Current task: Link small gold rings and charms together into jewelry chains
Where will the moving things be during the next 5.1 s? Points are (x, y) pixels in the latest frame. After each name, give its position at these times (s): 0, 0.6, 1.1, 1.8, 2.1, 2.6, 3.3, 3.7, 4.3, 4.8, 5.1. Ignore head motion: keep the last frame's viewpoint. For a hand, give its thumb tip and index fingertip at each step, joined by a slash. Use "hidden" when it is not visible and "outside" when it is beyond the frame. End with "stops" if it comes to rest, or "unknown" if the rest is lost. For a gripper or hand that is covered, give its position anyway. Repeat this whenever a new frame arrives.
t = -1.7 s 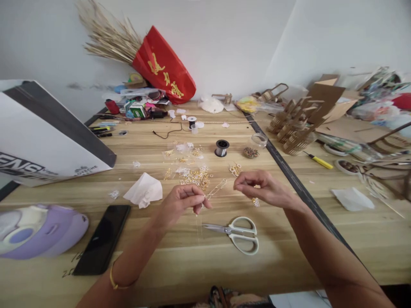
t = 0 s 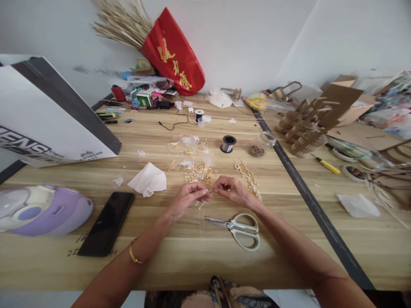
left hand: (208, 191)/(208, 193) (212, 195)/(211, 197) (209, 193)/(209, 195) (209, 191)/(207, 194) (208, 191)/(206, 195) (198, 182)/(198, 185) (198, 188)/(197, 192) (198, 190)/(196, 193) (195, 190)/(195, 189) (204, 203)/(205, 201) (205, 205)/(205, 205)
right hand: (214, 190)/(214, 193) (213, 197)/(206, 196) (209, 192)/(209, 194) (215, 190)/(215, 192) (213, 192)/(212, 194) (206, 207)/(203, 207) (204, 205)/(202, 207) (204, 204)/(204, 206) (205, 203)/(203, 203) (207, 200)/(204, 200) (207, 200)/(204, 200)

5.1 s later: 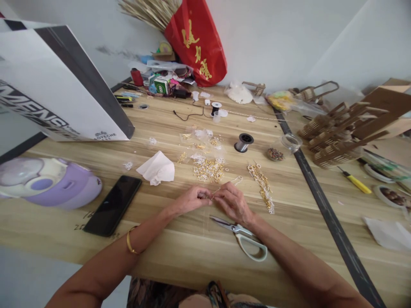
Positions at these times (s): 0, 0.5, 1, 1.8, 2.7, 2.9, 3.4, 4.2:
left hand: (213, 204)/(212, 204) (213, 199)/(211, 202) (211, 194)/(209, 198) (209, 195)/(208, 197) stops

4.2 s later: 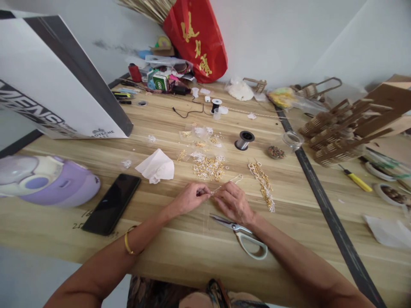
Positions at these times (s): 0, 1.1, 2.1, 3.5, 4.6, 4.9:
left hand: (210, 196)/(210, 198) (210, 196)/(211, 198) (212, 200)/(213, 200) (221, 192)/(217, 195) (220, 192)/(217, 193) (220, 195)/(218, 197)

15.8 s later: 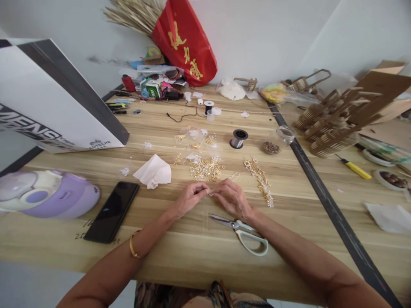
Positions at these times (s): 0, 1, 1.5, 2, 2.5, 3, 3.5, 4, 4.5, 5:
left hand: (213, 191)/(209, 196) (213, 194)/(211, 195) (212, 194)/(212, 196) (213, 192)/(212, 197) (214, 194)/(211, 196) (215, 196)/(216, 202) (212, 194)/(211, 199) (208, 190)/(206, 196) (212, 194)/(212, 199) (211, 194)/(210, 198)
right hand: (216, 195)/(214, 194) (215, 195)/(214, 195) (215, 196)/(213, 194) (215, 196)/(212, 195) (215, 198)/(213, 197) (213, 204)/(212, 190) (217, 207)/(216, 195) (241, 184)/(221, 193) (208, 202)/(210, 192) (209, 196)/(211, 196)

